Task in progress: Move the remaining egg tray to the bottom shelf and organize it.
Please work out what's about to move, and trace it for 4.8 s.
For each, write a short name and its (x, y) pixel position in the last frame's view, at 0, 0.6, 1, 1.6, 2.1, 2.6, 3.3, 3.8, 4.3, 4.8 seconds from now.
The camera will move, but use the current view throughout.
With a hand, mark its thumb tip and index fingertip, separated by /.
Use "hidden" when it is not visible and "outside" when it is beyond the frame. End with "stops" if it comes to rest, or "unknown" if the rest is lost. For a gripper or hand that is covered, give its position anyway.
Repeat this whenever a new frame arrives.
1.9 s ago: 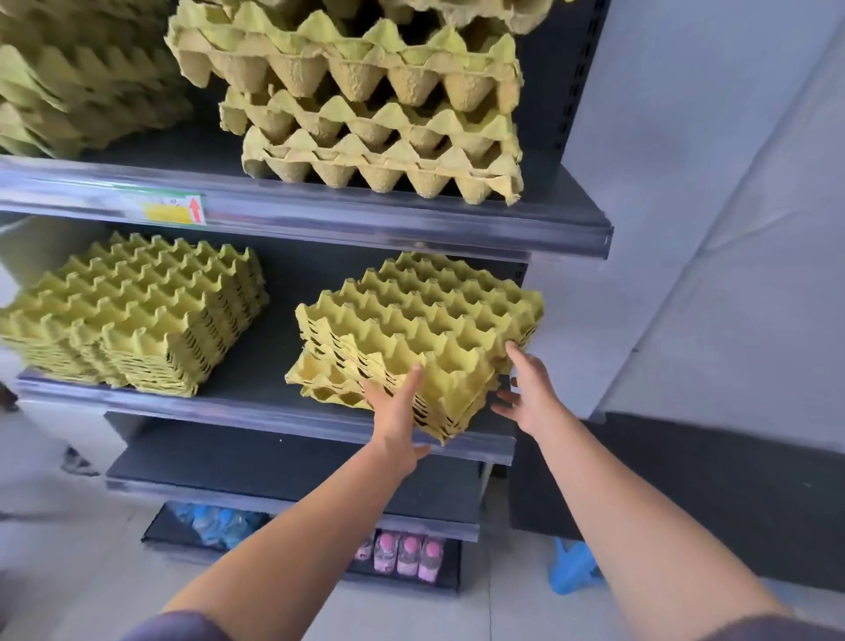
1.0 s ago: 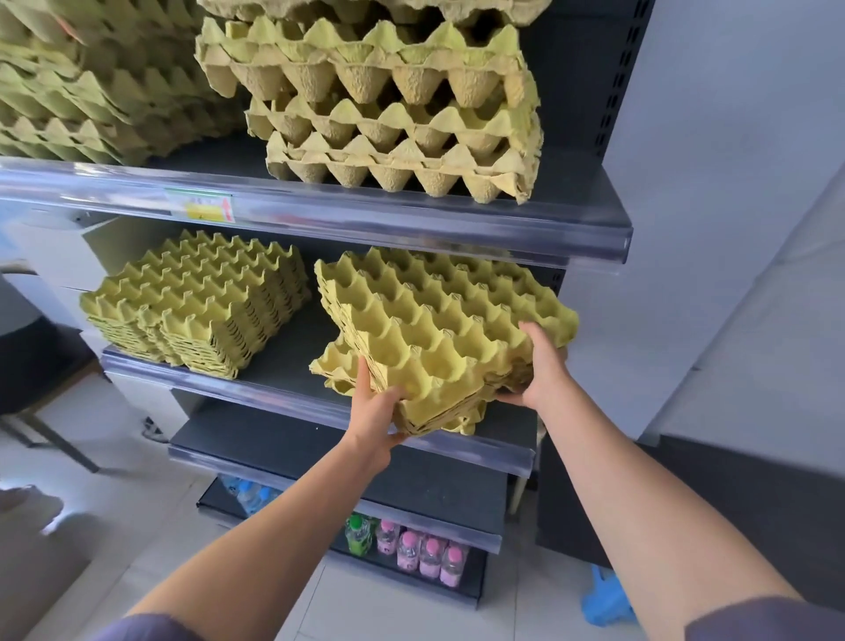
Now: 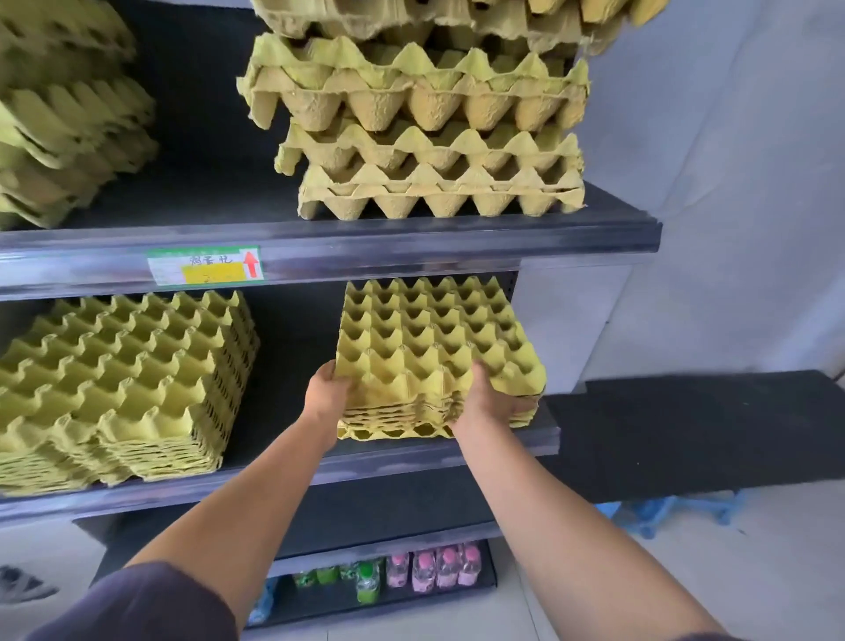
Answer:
stack of yellow egg trays: (433, 350) (428, 351) (415, 341) (406, 344) (398, 346) (404, 341) (421, 348) (418, 347) (410, 346) (424, 343)
left hand: (351, 374)/(342, 356) (353, 378)/(343, 368) (333, 360)/(326, 344) (324, 355)/(313, 343) (316, 364)/(304, 348) (321, 358)/(315, 354) (377, 390)/(342, 378) (338, 381)/(337, 378) (340, 344)/(319, 321) (337, 356)/(324, 360)
right hand: (473, 349)/(528, 400) (516, 368)/(510, 373) (502, 358)/(498, 360) (495, 350)/(505, 354) (496, 358)/(495, 354) (498, 359)/(505, 362) (459, 369)/(488, 387) (420, 356)/(449, 395) (458, 344)/(464, 357) (493, 322)/(498, 333)

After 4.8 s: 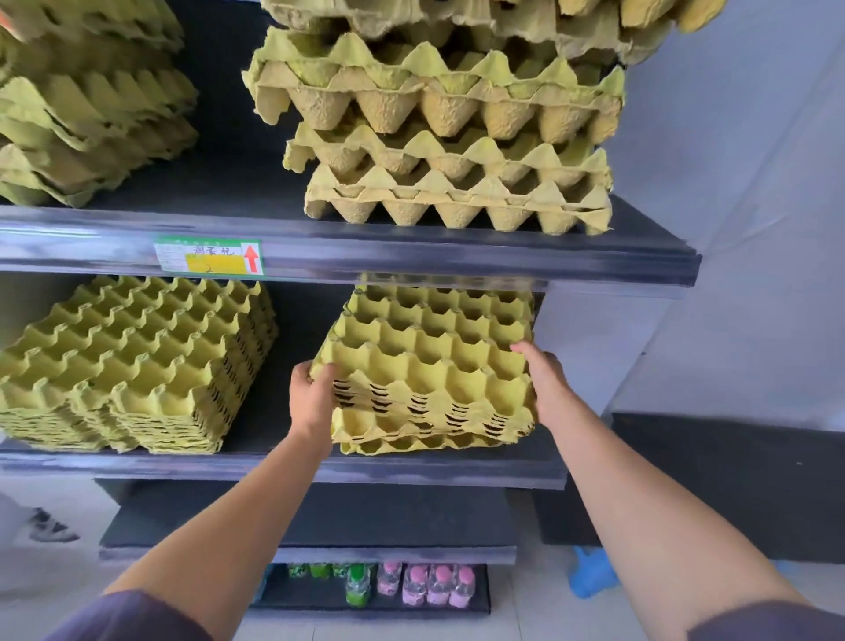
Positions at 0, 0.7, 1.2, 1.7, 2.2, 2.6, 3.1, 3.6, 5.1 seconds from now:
stack of yellow egg trays: (429, 357) (416, 360) (417, 363) (431, 364) (421, 368) (430, 369) (432, 368) (431, 372) (344, 322)
left hand: (337, 358)/(326, 361) (353, 392)/(322, 395) (354, 396)/(341, 398) (364, 391)/(350, 394) (363, 399)/(336, 401) (370, 400)/(351, 400) (367, 404)/(342, 402) (352, 413)/(325, 399) outside
right hand: (506, 344)/(511, 356) (488, 371)/(503, 381) (494, 394)/(492, 393) (508, 398)/(508, 398) (497, 398)/(498, 402) (508, 411)/(504, 411) (520, 415)/(527, 383) (514, 425)/(529, 399) outside

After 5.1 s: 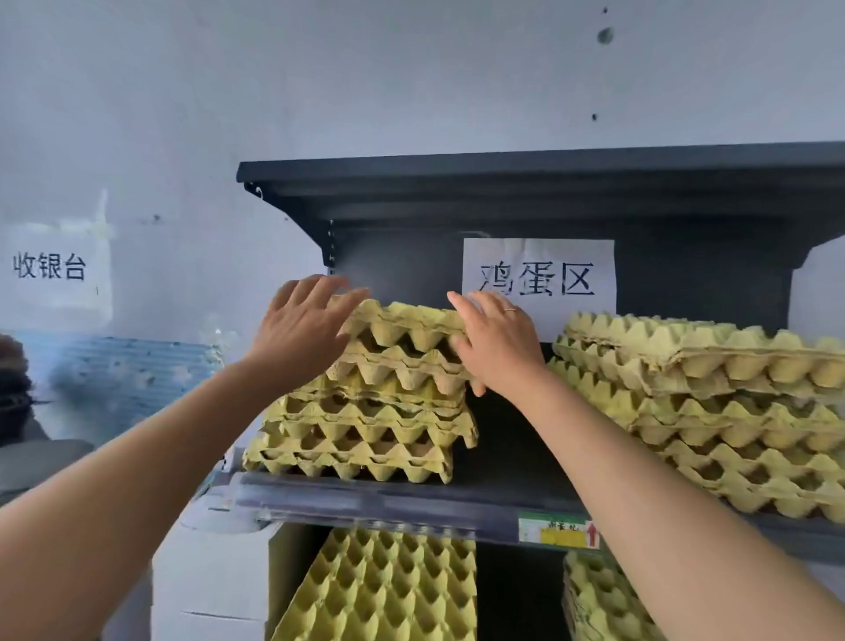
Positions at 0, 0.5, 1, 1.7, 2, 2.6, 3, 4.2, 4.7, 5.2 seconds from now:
bunch of yellow-green egg trays: (389, 333) (381, 327) (375, 349) (358, 333) (348, 334) (332, 330) (344, 325) (358, 335) (393, 309) (357, 343)
left hand: (352, 332)/(365, 283) (341, 323)/(348, 301) (344, 368)/(352, 323) (320, 344)/(330, 303) (344, 352)/(354, 281) (331, 369)/(347, 336) (314, 350)/(327, 323) (425, 373)/(425, 315) (364, 346)/(378, 289) (316, 359)/(338, 313)
right hand: (457, 328)/(453, 288) (449, 329)/(435, 318) (414, 386)/(419, 337) (402, 349)/(400, 317) (399, 353)/(399, 314) (469, 346)/(458, 287) (443, 366)/(432, 300) (451, 374)/(435, 331) (419, 344)/(423, 312) (362, 356)/(371, 324)

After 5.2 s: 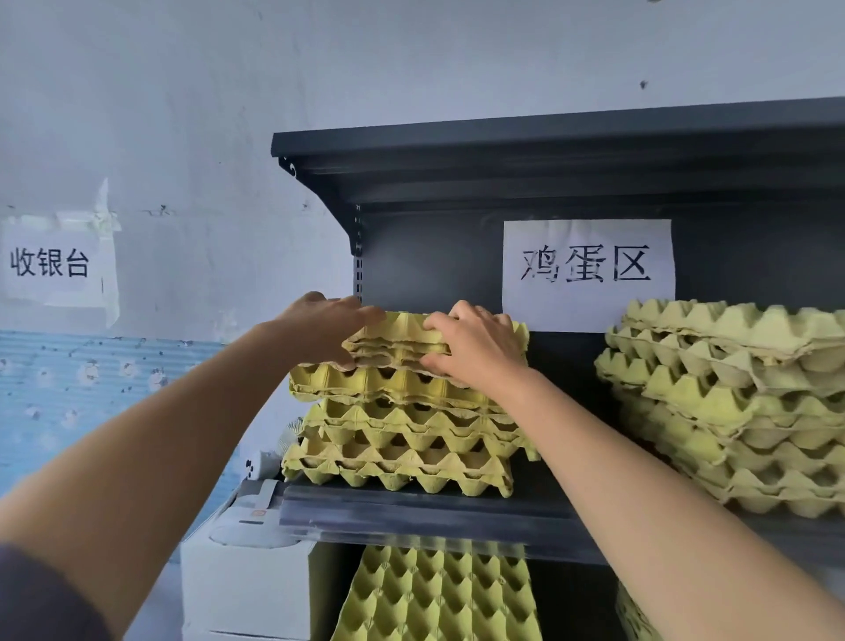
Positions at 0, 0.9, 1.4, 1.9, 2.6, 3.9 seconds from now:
bunch of yellow-green egg trays: (409, 338) (412, 357) (423, 354) (418, 361) (426, 365) (392, 368)
left hand: (363, 357)/(384, 305) (346, 364)/(305, 312) (354, 368)/(320, 323) (357, 373)/(334, 332) (304, 356)/(304, 326) (427, 425)/(431, 336)
right hand: (418, 353)/(424, 316) (468, 367)/(537, 329) (497, 361)/(536, 325) (492, 368)/(523, 317) (370, 412)/(374, 323) (524, 378)/(481, 341)

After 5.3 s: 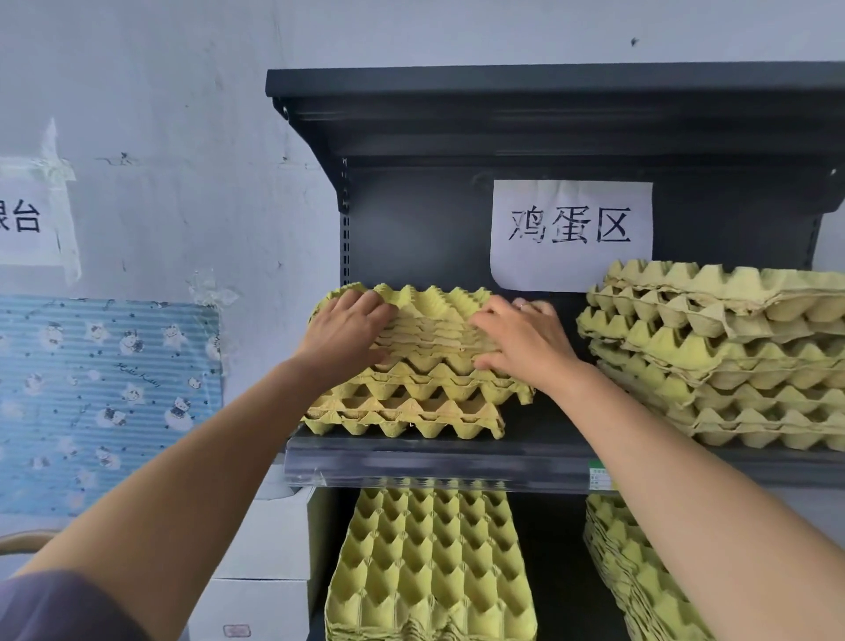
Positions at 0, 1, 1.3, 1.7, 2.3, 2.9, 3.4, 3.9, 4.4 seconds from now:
bunch of yellow-green egg trays: (420, 325) (383, 332) (384, 335) (395, 347) (406, 357) stops
beige egg trays: (729, 288) (729, 288) (729, 288) (729, 288) (729, 288) (729, 288) (729, 288) (729, 288) (843, 297)
left hand: (398, 350)/(397, 303) (316, 404)/(327, 318) (320, 403)/(329, 321) (350, 398)/(354, 321) (368, 397)/(375, 328) (381, 393)/(387, 323) (399, 368)/(388, 330) (480, 333)/(472, 320) (735, 319)/(729, 277)
right hand: (469, 362)/(466, 324) (424, 378)/(423, 327) (425, 382)/(422, 328) (436, 391)/(431, 335) (449, 404)/(451, 349) (457, 387)/(453, 347) (443, 384)/(451, 351) (501, 338)/(506, 316) (775, 316)/(773, 289)

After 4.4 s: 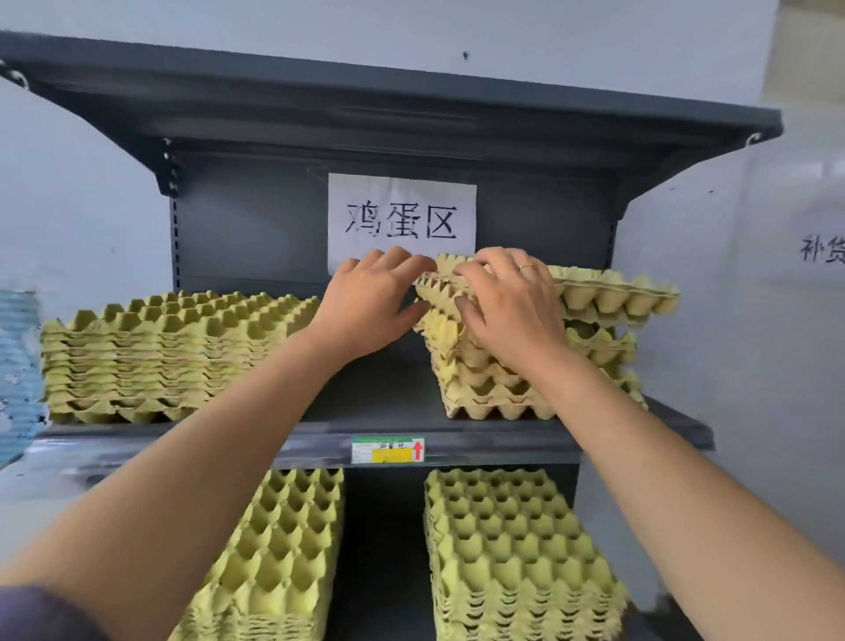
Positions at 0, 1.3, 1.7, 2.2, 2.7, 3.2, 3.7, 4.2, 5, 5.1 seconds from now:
beige egg trays: (554, 287) (543, 270) (548, 267) (588, 260) (570, 276) (569, 258) (580, 294) (581, 295) (587, 305) (582, 310)
left hand: (428, 301)/(431, 264) (508, 263)/(500, 241) (504, 252)/(498, 234) (536, 235)/(526, 227) (528, 275)/(494, 245) (543, 270)/(520, 232) (546, 290)/(529, 267) (543, 338)/(549, 274) (543, 336)/(527, 285) (548, 344)/(532, 289)
right hand: (463, 299)/(465, 276) (566, 272)/(546, 256) (559, 277)/(545, 243) (615, 269)/(605, 261) (611, 252)/(583, 234) (592, 274)/(578, 247) (612, 313)/(590, 289) (592, 344)/(585, 273) (590, 337)/(586, 276) (588, 350)/(585, 283)

